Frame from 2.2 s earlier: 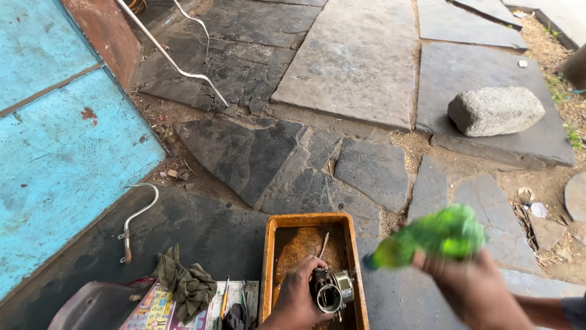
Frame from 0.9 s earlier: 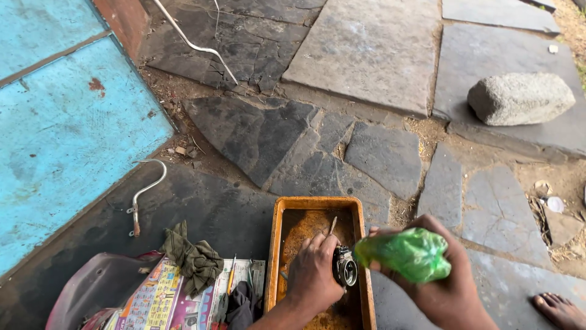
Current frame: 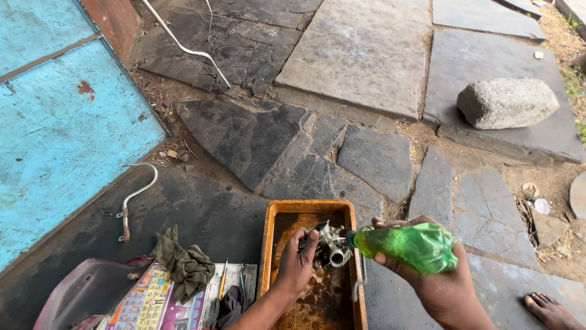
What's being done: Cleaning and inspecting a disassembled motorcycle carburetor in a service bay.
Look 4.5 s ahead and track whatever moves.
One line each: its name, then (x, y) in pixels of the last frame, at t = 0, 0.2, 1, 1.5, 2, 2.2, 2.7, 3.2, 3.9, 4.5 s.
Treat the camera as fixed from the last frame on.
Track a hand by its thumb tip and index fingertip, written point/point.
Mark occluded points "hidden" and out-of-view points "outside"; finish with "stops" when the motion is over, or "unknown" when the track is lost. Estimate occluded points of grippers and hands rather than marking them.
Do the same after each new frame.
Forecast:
metal carburetor: (330, 248) (332, 253) (326, 255) (326, 254) (320, 244) (321, 255) (329, 257) (331, 259) (331, 264) (325, 263)
green plastic bottle: (407, 246) (405, 251) (385, 270) (395, 264) (380, 254) (406, 247) (407, 250) (403, 247) (386, 237) (405, 275)
left hand: (312, 231)/(314, 249) (312, 229)/(320, 253) (318, 233)/(308, 247) (323, 238)/(315, 257) (302, 228)/(300, 240) (305, 231)/(306, 252) (309, 227)/(325, 248) (330, 245)/(314, 232) (322, 234)/(314, 245) (323, 238)/(323, 249)
right hand: (379, 259)/(391, 235) (373, 262)/(383, 241) (363, 289)/(380, 238) (368, 274)/(377, 243) (355, 268)/(371, 232) (380, 264)/(388, 227) (374, 261)/(385, 238) (373, 259)/(379, 234) (363, 249)/(390, 213) (377, 294)/(381, 256)

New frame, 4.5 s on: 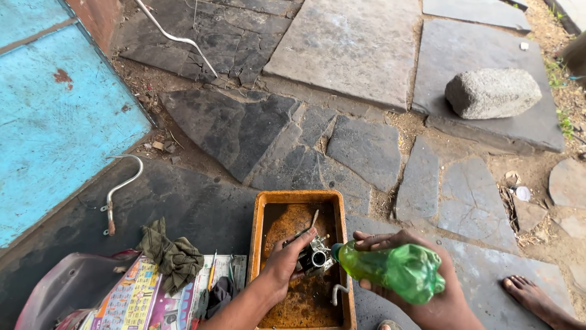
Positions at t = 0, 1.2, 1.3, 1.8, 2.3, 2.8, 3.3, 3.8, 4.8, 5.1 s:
metal carburetor: (314, 257) (312, 249) (309, 248) (316, 246) (321, 239) (320, 235) (322, 245) (324, 248) (330, 255) (316, 232)
green plastic bottle: (392, 269) (398, 226) (407, 225) (398, 260) (400, 234) (409, 227) (409, 248) (386, 264) (400, 232) (384, 220)
left hand: (312, 232)/(312, 243) (297, 220)/(318, 248) (292, 217)/(318, 238) (292, 214)/(332, 239) (316, 229)/(326, 236) (324, 246)/(318, 217) (340, 270)/(320, 207) (338, 269)/(302, 215) (342, 259)/(324, 214) (337, 251)/(318, 209)
right hand: (364, 288)/(368, 250) (379, 241)/(391, 215) (396, 239)/(405, 211) (365, 273)/(377, 244) (371, 245)/(378, 222) (378, 236)/(386, 218) (373, 261)/(383, 234) (353, 282)/(361, 248) (373, 243)/(381, 222) (363, 232)/(375, 210)

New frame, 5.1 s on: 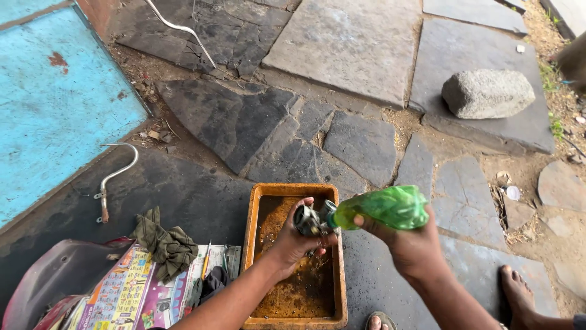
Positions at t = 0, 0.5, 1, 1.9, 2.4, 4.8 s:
metal carburetor: (313, 222) (308, 221) (296, 213) (296, 210) (310, 208) (232, 220)
green plastic bottle: (381, 210) (378, 212) (356, 208) (361, 206) (373, 188) (383, 286)
left hand: (333, 240)/(315, 200) (306, 220)/(315, 214) (307, 205)/(304, 207) (288, 193)/(300, 203) (327, 226)/(296, 194) (241, 217)/(225, 197)
right hand: (360, 221)/(372, 200) (352, 227)/(362, 205) (328, 222)/(341, 195) (335, 218)/(348, 195) (374, 176)/(371, 177) unknown

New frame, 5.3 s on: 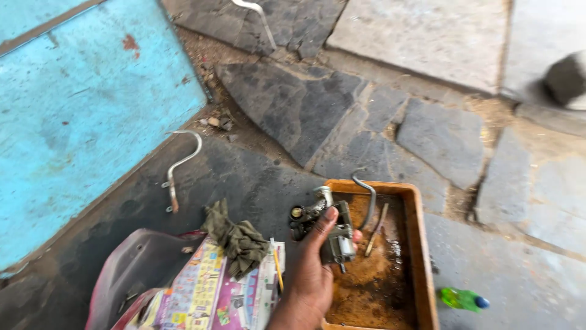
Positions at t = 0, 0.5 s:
yellow screwdriver with green handle: (293, 294) (310, 316)
left hand: (331, 213)/(338, 215) (341, 210)/(325, 201)

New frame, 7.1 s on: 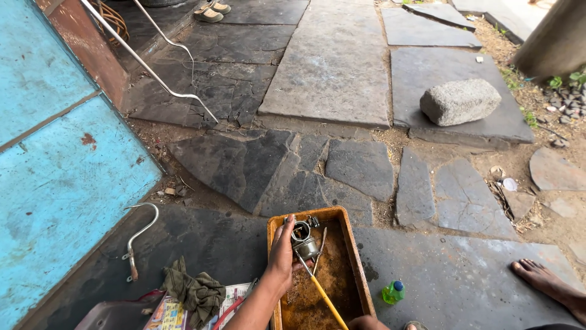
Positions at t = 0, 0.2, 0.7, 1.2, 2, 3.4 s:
metal carburetor: (304, 239) (304, 238) (301, 236) (304, 230) (296, 231) (317, 234)
yellow screwdriver with green handle: (330, 304) (326, 303) (332, 301) (353, 265) (297, 234) (351, 227)
left hand: (290, 218)/(295, 223) (289, 219)/(294, 223) (284, 218)/(295, 222) (288, 217)/(293, 220) (289, 219)/(288, 223) (319, 239)/(299, 218)
right hand: (350, 327)/(348, 323) (348, 325)/(347, 319) (347, 324)/(353, 324) (346, 295)/(350, 298) (301, 257)/(307, 252) (317, 255)/(334, 224)

